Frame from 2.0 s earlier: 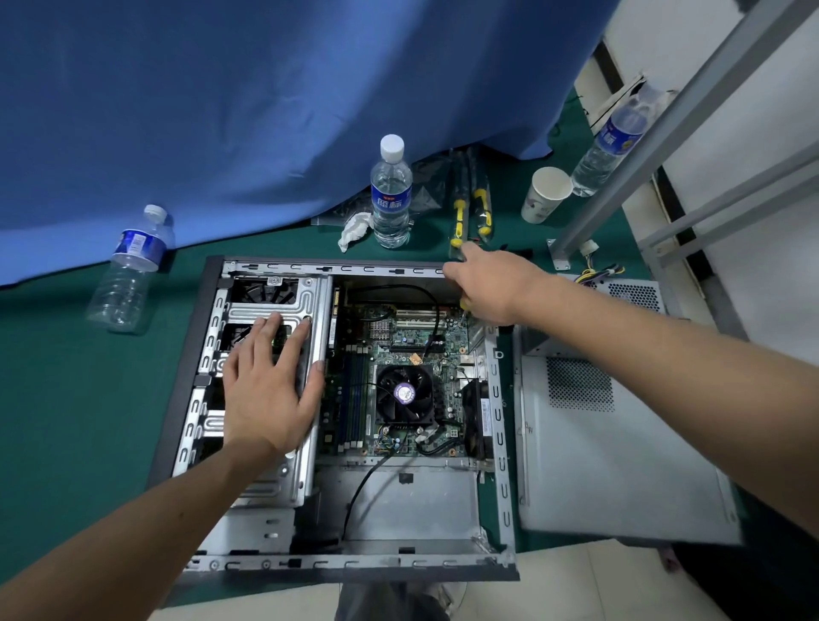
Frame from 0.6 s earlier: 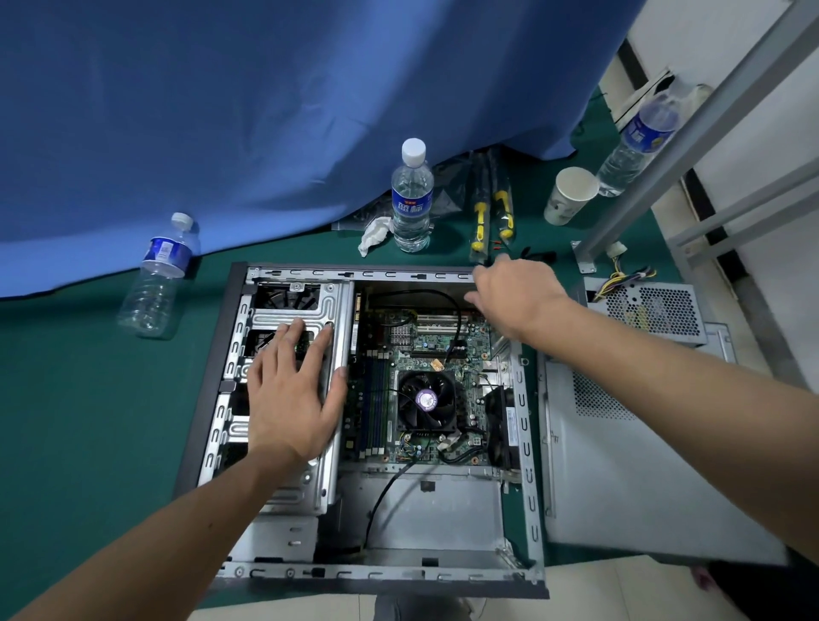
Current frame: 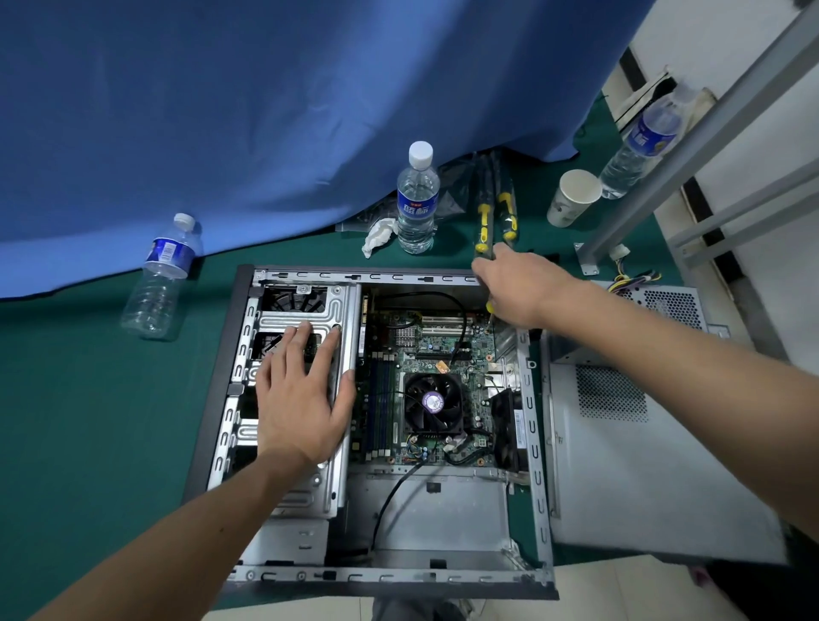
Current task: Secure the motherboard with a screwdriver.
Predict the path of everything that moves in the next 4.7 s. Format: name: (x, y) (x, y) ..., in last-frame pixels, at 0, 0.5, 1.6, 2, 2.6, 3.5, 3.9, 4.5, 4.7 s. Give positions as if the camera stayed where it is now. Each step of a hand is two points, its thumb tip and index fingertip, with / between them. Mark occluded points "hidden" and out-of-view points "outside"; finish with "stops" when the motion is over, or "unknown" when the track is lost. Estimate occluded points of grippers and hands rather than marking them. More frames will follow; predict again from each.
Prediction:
green and yellow screwdriver: (491, 307) (493, 305) (517, 325) (593, 404) (552, 447) (591, 393) (517, 406) (504, 419) (499, 408)
left hand: (344, 370)/(330, 333) (344, 370)/(331, 332) (345, 368)/(330, 331) (352, 376)/(328, 339) (356, 396)/(330, 349) (369, 394)/(333, 346) (406, 420)/(407, 387) (437, 458)/(446, 443) (438, 454)/(449, 436)
right hand: (496, 285)/(492, 276) (506, 294)/(501, 279) (559, 313)/(558, 323) (586, 456)/(566, 430) (538, 466)/(541, 472) (540, 406)/(544, 415) (467, 417)/(469, 437) (434, 444)/(435, 459) (439, 442)/(441, 446)

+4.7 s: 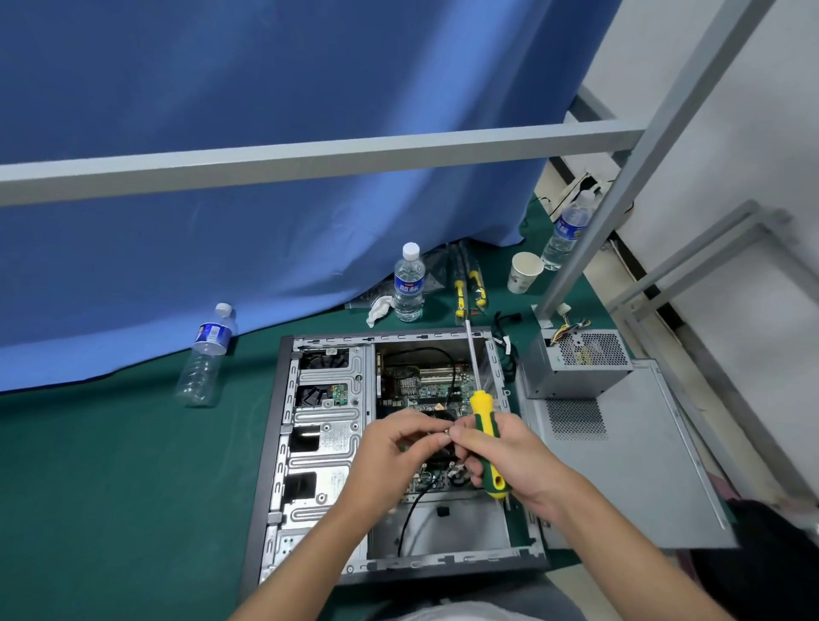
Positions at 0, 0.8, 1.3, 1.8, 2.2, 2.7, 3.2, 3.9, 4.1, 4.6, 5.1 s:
green and yellow screwdriver: (482, 406) (482, 427) (488, 436) (479, 436) (461, 399) (480, 352) (485, 331) (481, 342) (481, 342) (481, 345) (480, 356)
small metal screw: (447, 431) (397, 403) (400, 418) (390, 434) (396, 437) hidden hidden hidden hidden hidden hidden
left hand: (447, 438)/(453, 426) (394, 415)/(391, 399) (394, 425)/(398, 415) (389, 431)/(393, 424) (392, 440)/(393, 436) (432, 417)/(433, 414) (465, 387)/(460, 386) (471, 398)/(463, 394) (471, 399)/(463, 395) (465, 402)/(463, 392) (444, 394)/(451, 385)
right hand: (447, 432)/(449, 437) (478, 437)/(495, 439) (489, 445)/(497, 441) (499, 444)/(491, 433) (481, 385)/(487, 363) (484, 325)/(491, 309) (484, 309)/(469, 299) (486, 330)/(471, 331) (486, 331)/(472, 331) (487, 333)/(470, 334) (484, 332)/(482, 330)

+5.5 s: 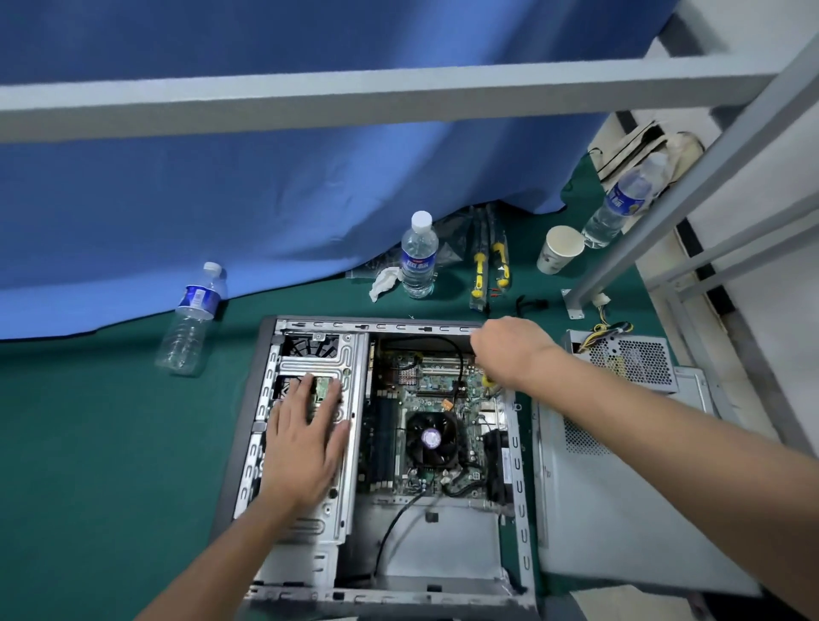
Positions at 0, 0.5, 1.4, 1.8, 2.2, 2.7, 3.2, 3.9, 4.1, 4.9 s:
right hand: (501, 348)/(497, 361) (472, 355)/(486, 347) (483, 365)/(489, 358) (487, 364)/(482, 353) (486, 362)/(483, 356) (497, 362)/(475, 353) (491, 372)/(475, 367) (477, 357)/(487, 347) (498, 360)/(484, 360) (487, 378)/(467, 356)

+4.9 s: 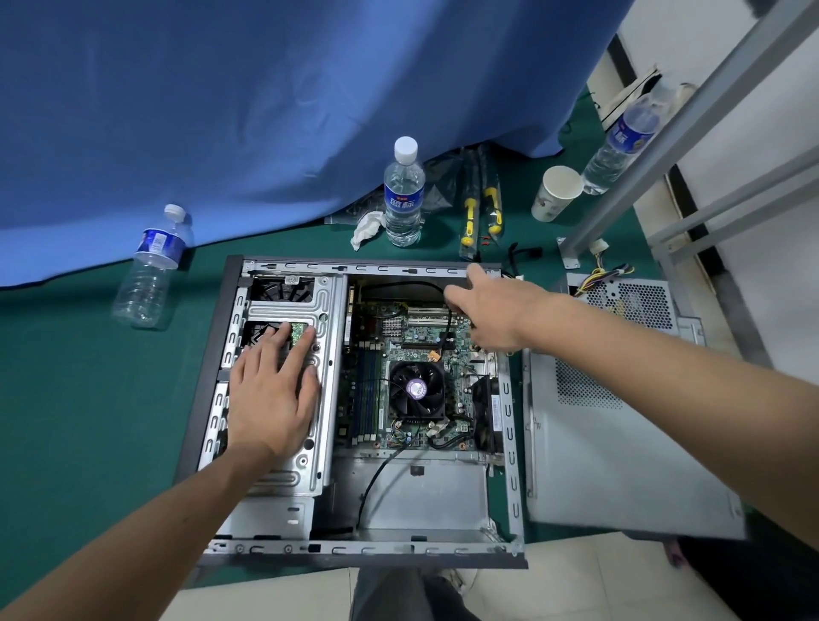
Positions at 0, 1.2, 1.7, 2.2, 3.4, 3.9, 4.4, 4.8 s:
green and yellow screwdriver: hidden hidden (475, 324) (472, 326) (571, 382) (548, 435) (528, 424) (545, 426)
left hand: (307, 366)/(306, 330) (308, 365)/(307, 329) (308, 367)/(307, 331) (308, 367)/(307, 331) (317, 368)/(305, 336) (345, 401)/(320, 357) (349, 400)/(320, 356) (353, 400)/(321, 356)
right hand: (477, 320)/(456, 298) (468, 310)/(484, 300) (480, 310)/(480, 302) (473, 322)/(477, 310) (557, 430)/(550, 413) (529, 456)/(531, 458) (513, 439)/(520, 449) (532, 440)/(533, 447)

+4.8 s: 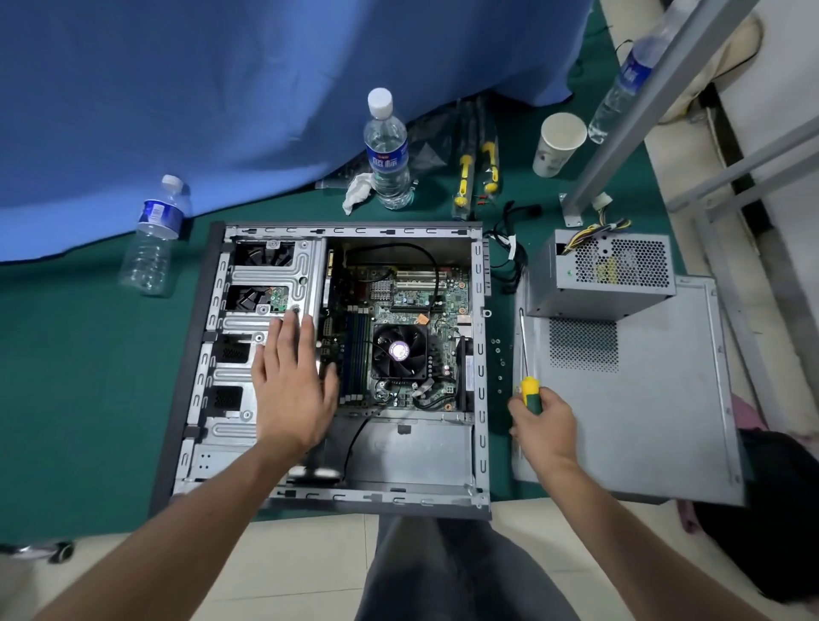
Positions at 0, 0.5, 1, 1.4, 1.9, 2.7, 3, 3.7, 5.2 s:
green and yellow screwdriver: (530, 388) (496, 350) (408, 382) (436, 382) (436, 390) (436, 394) (409, 406) (447, 384) (448, 441)
small metal screw: hidden hidden hidden (368, 378) (322, 358) (331, 378) (324, 396) hidden hidden
left hand: (330, 361)/(301, 319) (333, 362)/(302, 313) (372, 404)/(385, 391) (367, 388)/(370, 380) (319, 365)/(315, 354) (327, 383)/(332, 371) (319, 395)/(322, 392) (413, 431)/(417, 427) (429, 423)/(428, 413)
right hand: (516, 402)/(516, 408) (459, 363)/(462, 368) (379, 391)/(379, 407) (406, 387)/(427, 417) (429, 397)/(450, 407) (447, 410)/(447, 405) (426, 417)/(419, 386) (446, 354)/(454, 349) (450, 472)/(439, 447)

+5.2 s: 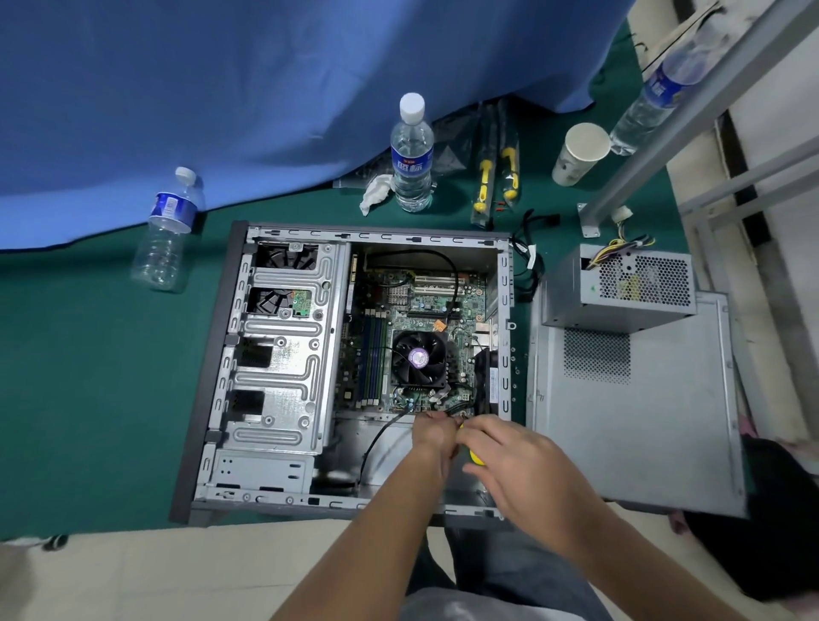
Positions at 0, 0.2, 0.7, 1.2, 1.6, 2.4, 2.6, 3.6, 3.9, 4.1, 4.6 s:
green and yellow screwdriver: (475, 455) (479, 453) (479, 448) (468, 419) (466, 414) hidden hidden (465, 419) stops
left hand: (444, 429)/(444, 420) (450, 429)/(446, 415) (456, 426)/(448, 413) (401, 415)/(418, 408) (327, 413)/(315, 364) stops
right hand: (477, 485)/(466, 460) (480, 487)/(468, 458) (475, 461)/(458, 435) (500, 423)/(471, 416) (481, 391)/(473, 397) (478, 402)/(457, 380) (487, 397)/(453, 378) (480, 389)/(463, 384) (481, 402)/(451, 379) (487, 392)/(474, 394) (461, 392)/(470, 385)

